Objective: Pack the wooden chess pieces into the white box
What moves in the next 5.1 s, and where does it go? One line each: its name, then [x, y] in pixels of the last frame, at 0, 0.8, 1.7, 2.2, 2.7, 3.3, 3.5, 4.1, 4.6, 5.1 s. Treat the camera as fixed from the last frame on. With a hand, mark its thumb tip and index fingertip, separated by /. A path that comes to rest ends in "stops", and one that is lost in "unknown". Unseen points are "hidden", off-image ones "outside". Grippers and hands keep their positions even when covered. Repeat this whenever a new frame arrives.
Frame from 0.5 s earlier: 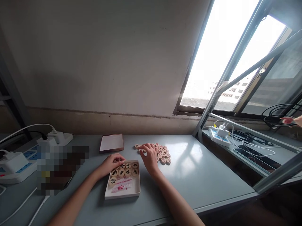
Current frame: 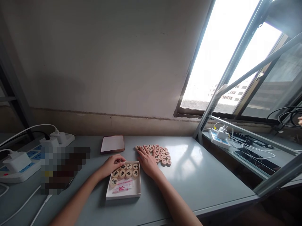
wooden chess piece, black character: hidden [141, 155] [121, 182] [118, 183] [120, 181] stops
wooden chess piece, black character: hidden hidden hidden hidden hidden [140, 157] [135, 162] [128, 178] stops
wooden chess piece, black character: hidden hidden hidden hidden hidden hidden hidden hidden [145, 151] [136, 163]
left hand: [126, 162]/[127, 163] [126, 162]/[127, 164] [126, 162]/[126, 163] [125, 163]/[126, 163] [125, 165]/[127, 162] [121, 183]/[128, 162] [121, 182]/[129, 162] [123, 179]/[128, 161] [128, 174]/[129, 163] [129, 179]/[129, 163]
right hand: [139, 157]/[136, 150] [143, 157]/[137, 155] [123, 184]/[119, 179] [120, 186]/[116, 183] [131, 162]/[129, 161] [139, 157]/[141, 156] [135, 167]/[135, 162] [129, 185]/[126, 179] [145, 155]/[145, 149] [136, 167]/[136, 163]

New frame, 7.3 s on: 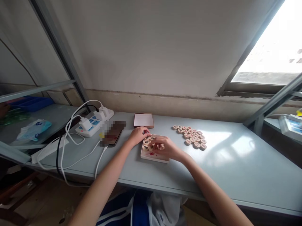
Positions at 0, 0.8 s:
wooden chess piece, black character: [150, 147] [145, 155]

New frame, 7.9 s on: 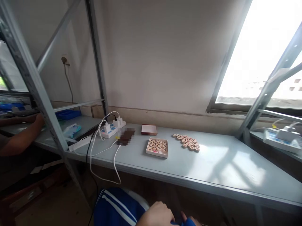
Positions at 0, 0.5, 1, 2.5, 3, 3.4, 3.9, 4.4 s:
white box: [157, 148] [157, 148] [157, 148] [161, 143] stops
left hand: outside [169, 206]/[173, 220] [150, 159]/[153, 163] [154, 134]/[155, 135] stops

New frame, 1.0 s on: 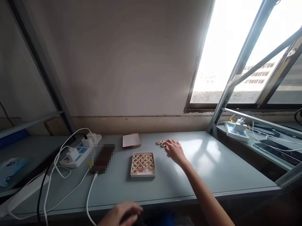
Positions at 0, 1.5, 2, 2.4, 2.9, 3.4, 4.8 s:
white box: [143, 164] [146, 156] stops
left hand: [136, 197]/[140, 198] [137, 146]/[138, 148] stops
right hand: [166, 148]/[163, 147] [146, 160]/[145, 157] [145, 158]/[146, 158] [149, 150]/[146, 149] [149, 149]/[147, 152] [158, 146]/[157, 142] [150, 160]/[151, 160]

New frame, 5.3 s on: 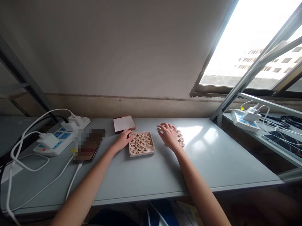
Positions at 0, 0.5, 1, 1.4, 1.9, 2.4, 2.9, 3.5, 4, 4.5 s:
wooden chess piece, black character: [156, 132] [158, 135] [150, 146] [150, 146] [150, 148] [150, 148] hidden hidden [154, 156] [154, 156]
right hand: [158, 131]/[156, 128] [158, 134]/[157, 133] [151, 149]/[150, 144] [150, 149]/[148, 147] [151, 150]/[145, 143] [152, 149]/[144, 135] [150, 149]/[144, 134] [147, 150]/[142, 136] [156, 132]/[156, 125] [160, 133]/[159, 133]

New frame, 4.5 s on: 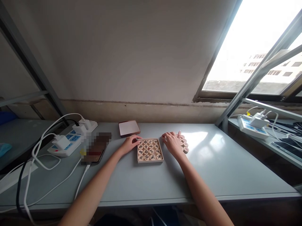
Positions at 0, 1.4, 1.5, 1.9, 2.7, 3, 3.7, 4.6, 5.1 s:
wooden chess piece, red character: [164, 138] [143, 144] stops
wooden chess piece, red character: hidden hidden hidden [168, 136] [149, 143] stops
wooden chess piece, red character: hidden hidden hidden hidden [171, 134] [170, 134] [153, 143] stops
wooden chess piece, red character: hidden hidden hidden hidden hidden hidden hidden [173, 142] [160, 141]
left hand: [141, 141]/[143, 139] [145, 145]/[148, 140] [145, 146]/[148, 142] [144, 147]/[147, 142] [145, 146]/[148, 141] [146, 148]/[149, 141] [146, 151]/[150, 142] [145, 149]/[149, 140] [146, 148]/[149, 140]
right hand: [164, 138]/[163, 138] [164, 135]/[163, 131] [168, 136]/[168, 133] [169, 138]/[166, 135] [152, 141]/[149, 137] [169, 135]/[168, 132] [154, 145]/[151, 142] [172, 142]/[171, 141] [159, 143]/[159, 142]

